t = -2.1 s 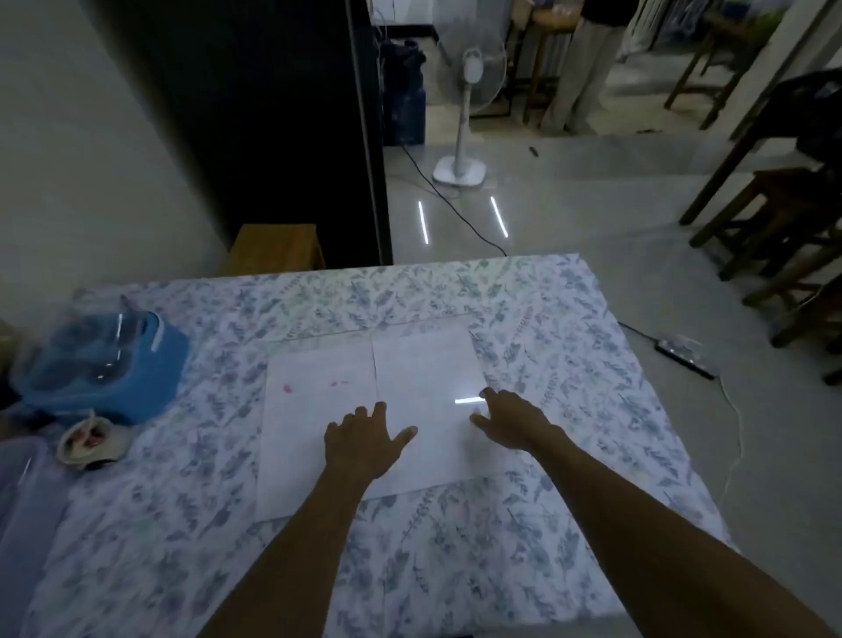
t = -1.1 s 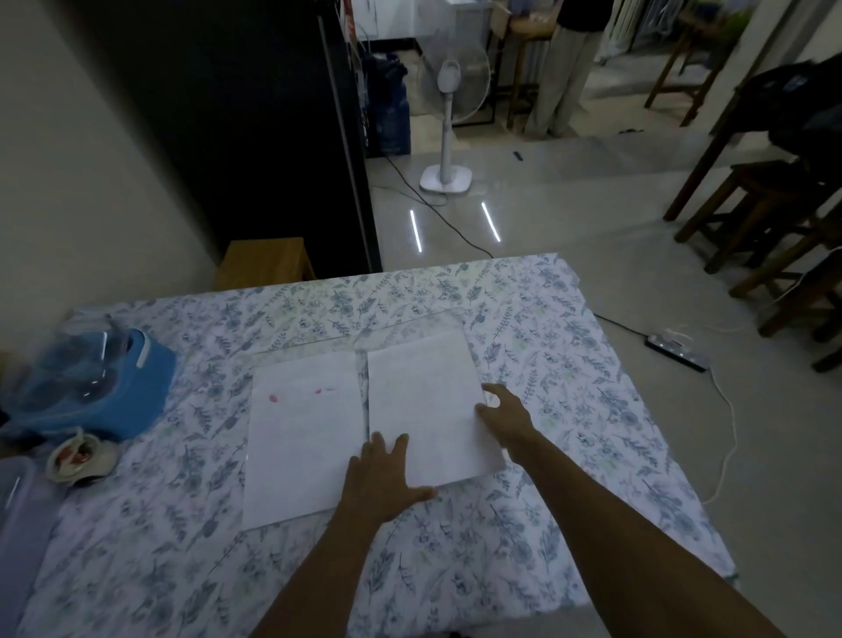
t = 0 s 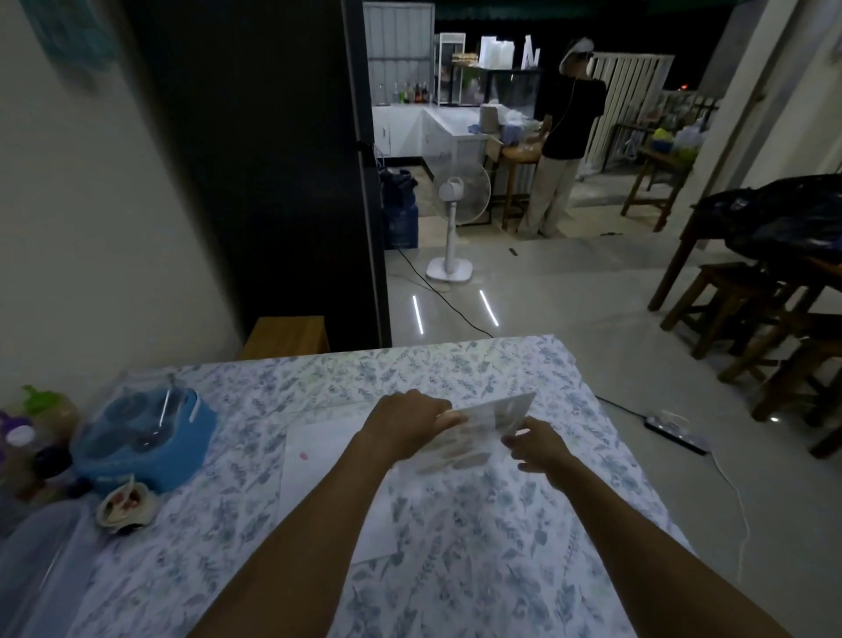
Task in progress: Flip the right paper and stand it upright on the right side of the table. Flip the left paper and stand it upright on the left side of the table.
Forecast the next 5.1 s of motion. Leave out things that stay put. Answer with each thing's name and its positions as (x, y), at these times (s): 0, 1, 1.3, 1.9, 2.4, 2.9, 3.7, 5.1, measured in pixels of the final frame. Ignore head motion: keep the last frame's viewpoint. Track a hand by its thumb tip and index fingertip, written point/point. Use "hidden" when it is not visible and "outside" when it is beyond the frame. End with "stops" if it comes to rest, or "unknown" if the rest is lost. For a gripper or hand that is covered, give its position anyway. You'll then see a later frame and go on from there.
Thai food menu stand: (463, 437) (439, 412) (439, 416) (440, 408) stops
Chinese food menu stand: (329, 480) (329, 480) (329, 480) (329, 480) (312, 487) (280, 470) (289, 428) (281, 432)
left hand: (459, 412)/(435, 418) (397, 381)/(380, 350) (330, 428)/(317, 397) (306, 525)/(286, 515) (227, 519)/(243, 517) (216, 462)/(199, 481) (228, 397)/(224, 411) (390, 437)/(376, 444)
right hand: (505, 437)/(510, 433) (458, 445)/(485, 415) (407, 483)/(436, 444) (366, 524)/(392, 500) (371, 485)/(366, 488) (333, 440)/(336, 445) (330, 385)/(343, 396) (523, 440)/(539, 447)

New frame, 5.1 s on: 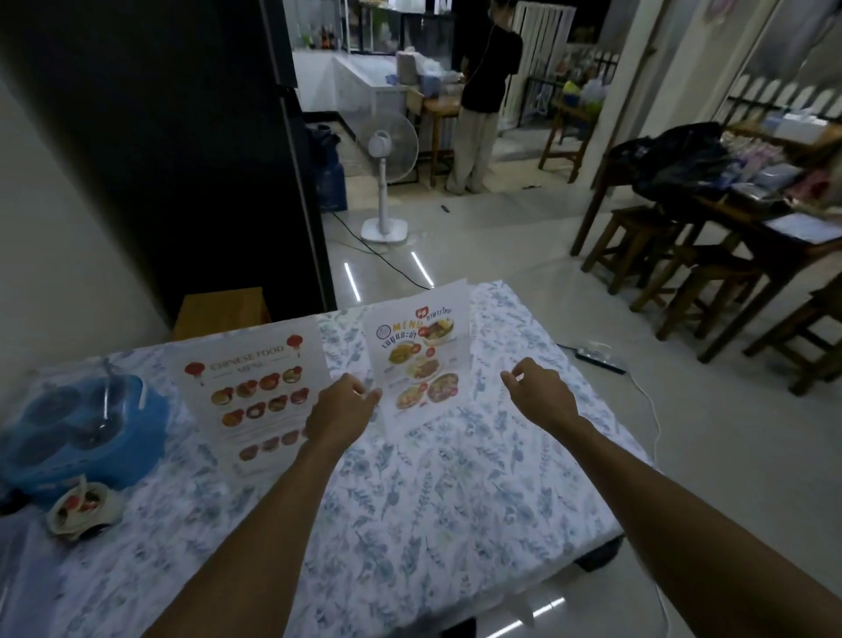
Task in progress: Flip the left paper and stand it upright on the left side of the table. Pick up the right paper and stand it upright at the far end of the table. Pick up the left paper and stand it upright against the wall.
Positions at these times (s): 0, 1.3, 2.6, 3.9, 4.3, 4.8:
Thai food menu stand: (421, 358) (481, 296) (475, 242) stops
left hand: (380, 386)/(365, 396) (453, 327)/(441, 328) (457, 271)/(449, 274) (384, 400)/(366, 407) (279, 456)/(261, 462) (249, 436)/(215, 439)
right hand: (504, 370)/(517, 375) (518, 323)/(517, 318) (506, 276)/(510, 274) (417, 406)/(422, 392) (353, 442)/(360, 423) (334, 423)/(332, 412)

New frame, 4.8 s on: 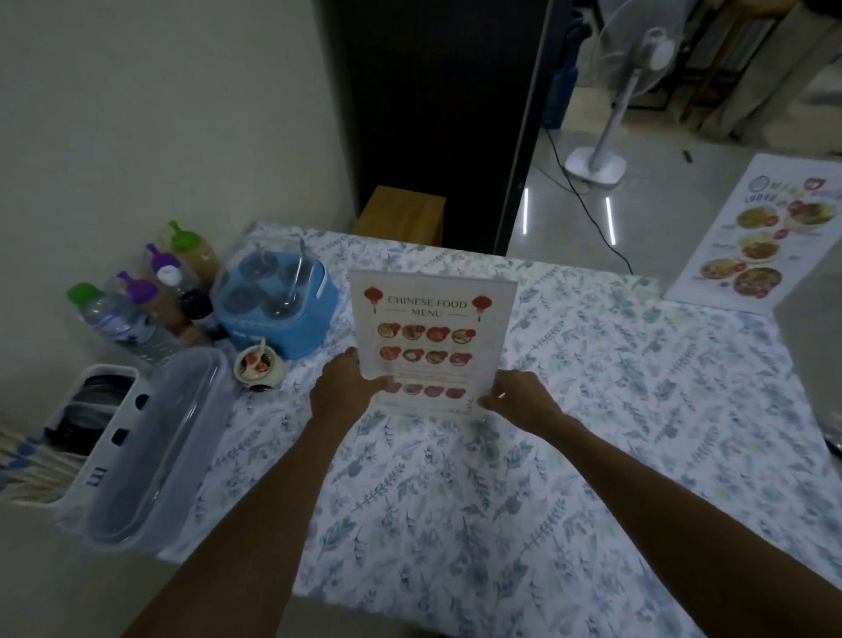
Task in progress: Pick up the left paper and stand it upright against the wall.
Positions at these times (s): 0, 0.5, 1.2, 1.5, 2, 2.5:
Chinese food menu stand: (428, 343) (463, 274) (314, 174) (269, 178) (256, 168) (253, 164)
left hand: (399, 378)/(368, 363) (433, 287)/(417, 273) (289, 176)/(278, 172) (249, 185)/(234, 182) (238, 176)/(228, 191) (243, 176)/(236, 183)
right hand: (483, 401)/(484, 384) (513, 332)/(516, 330) (356, 231)/(360, 232) (323, 226)/(325, 226) (310, 219)/(314, 219) (299, 220)/(309, 213)

